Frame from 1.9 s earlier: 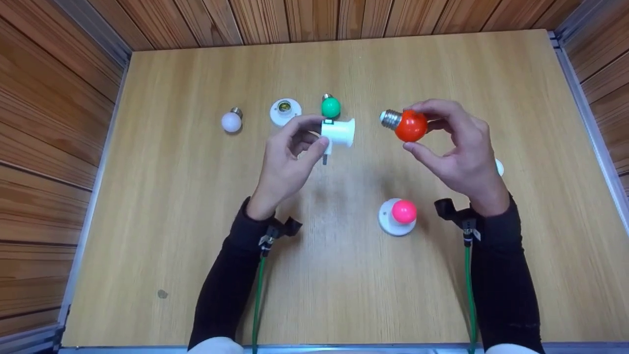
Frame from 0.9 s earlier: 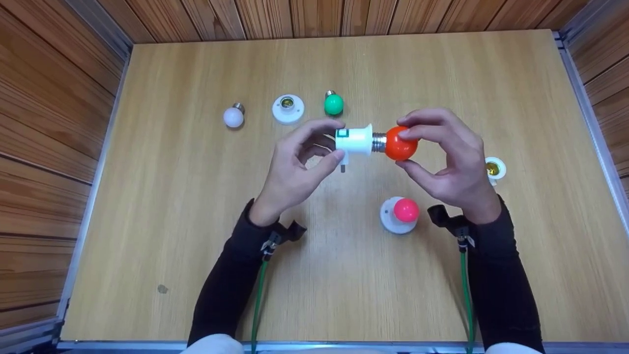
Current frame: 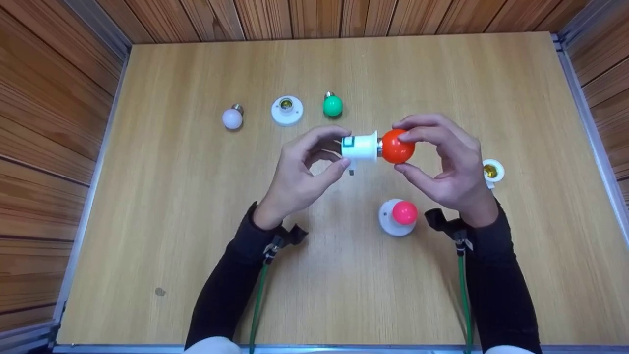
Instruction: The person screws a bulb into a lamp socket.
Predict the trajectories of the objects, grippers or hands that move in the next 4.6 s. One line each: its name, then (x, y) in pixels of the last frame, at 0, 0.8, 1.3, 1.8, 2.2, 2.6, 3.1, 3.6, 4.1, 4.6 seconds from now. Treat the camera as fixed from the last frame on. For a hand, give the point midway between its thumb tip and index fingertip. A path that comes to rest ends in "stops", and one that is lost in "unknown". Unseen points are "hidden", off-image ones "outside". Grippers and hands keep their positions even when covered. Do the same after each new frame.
right hand: (403, 148) (408, 152) (409, 155) (405, 166) (404, 162) (401, 153) (402, 150) (406, 158) (401, 154) (401, 151)

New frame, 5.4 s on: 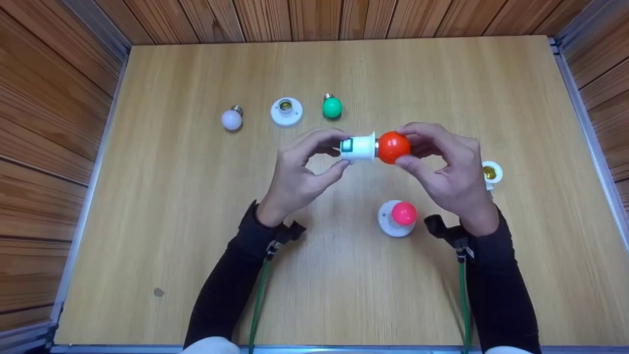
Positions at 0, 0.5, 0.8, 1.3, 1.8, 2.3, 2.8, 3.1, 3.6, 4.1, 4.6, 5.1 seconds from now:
right hand: (400, 149) (402, 150) (401, 164) (401, 159) (402, 161) (399, 157) (401, 151) (400, 148) (400, 159) (401, 159) (398, 157) (397, 154)

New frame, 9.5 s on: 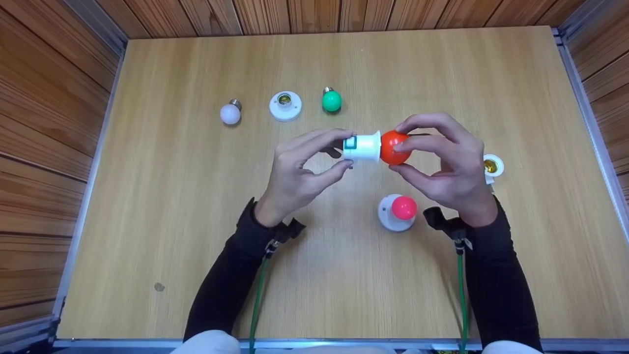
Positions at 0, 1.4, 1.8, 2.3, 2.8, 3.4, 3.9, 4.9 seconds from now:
red light bulb: (394, 148) (380, 165) (378, 172) (371, 169) (356, 186) (364, 208) (373, 209) (380, 208)
white plug-in socket with green switch: (362, 147) (357, 174) (356, 181) (356, 179) (347, 197) (354, 216) (363, 217) (370, 217)
left hand: (356, 148) (368, 178) (368, 186) (364, 183) (360, 194) (367, 215) (375, 214) (348, 179)
right hand: (398, 153) (389, 173) (387, 180) (423, 156) (490, 122) (456, 85) (458, 84) (449, 82)

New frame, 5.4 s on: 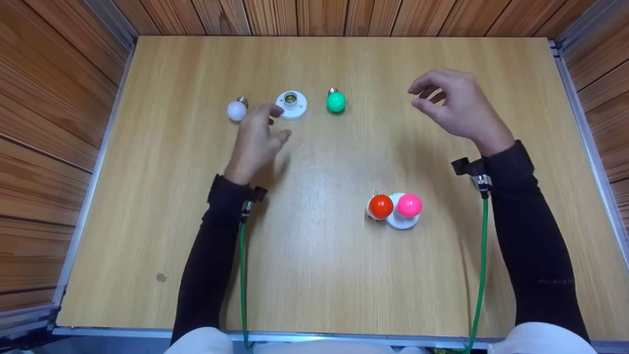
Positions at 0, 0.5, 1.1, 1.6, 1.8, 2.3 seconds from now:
left hand: (291, 124) (264, 113) (291, 105) (294, 106) (295, 106) (285, 107)
right hand: (418, 97) (423, 112) (468, 142) (461, 137) (456, 130) (418, 111)

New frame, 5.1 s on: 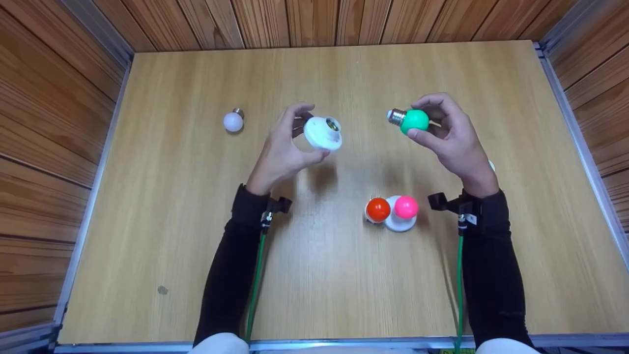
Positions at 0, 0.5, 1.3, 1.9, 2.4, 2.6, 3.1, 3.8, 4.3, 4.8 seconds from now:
round white lamp socket base: (323, 133) (328, 133) (340, 139) (347, 141) stops
green light bulb: (411, 121) (398, 125) (387, 137) (384, 142) stops
left hand: (325, 131) (328, 128) (340, 135) (347, 139) (349, 144) (351, 146) (350, 147) (349, 148) (349, 147) (347, 143)
right hand: (415, 120) (401, 125) (388, 146) (385, 148) (385, 145) (386, 143) (385, 141) (389, 150) (391, 162) (388, 156)

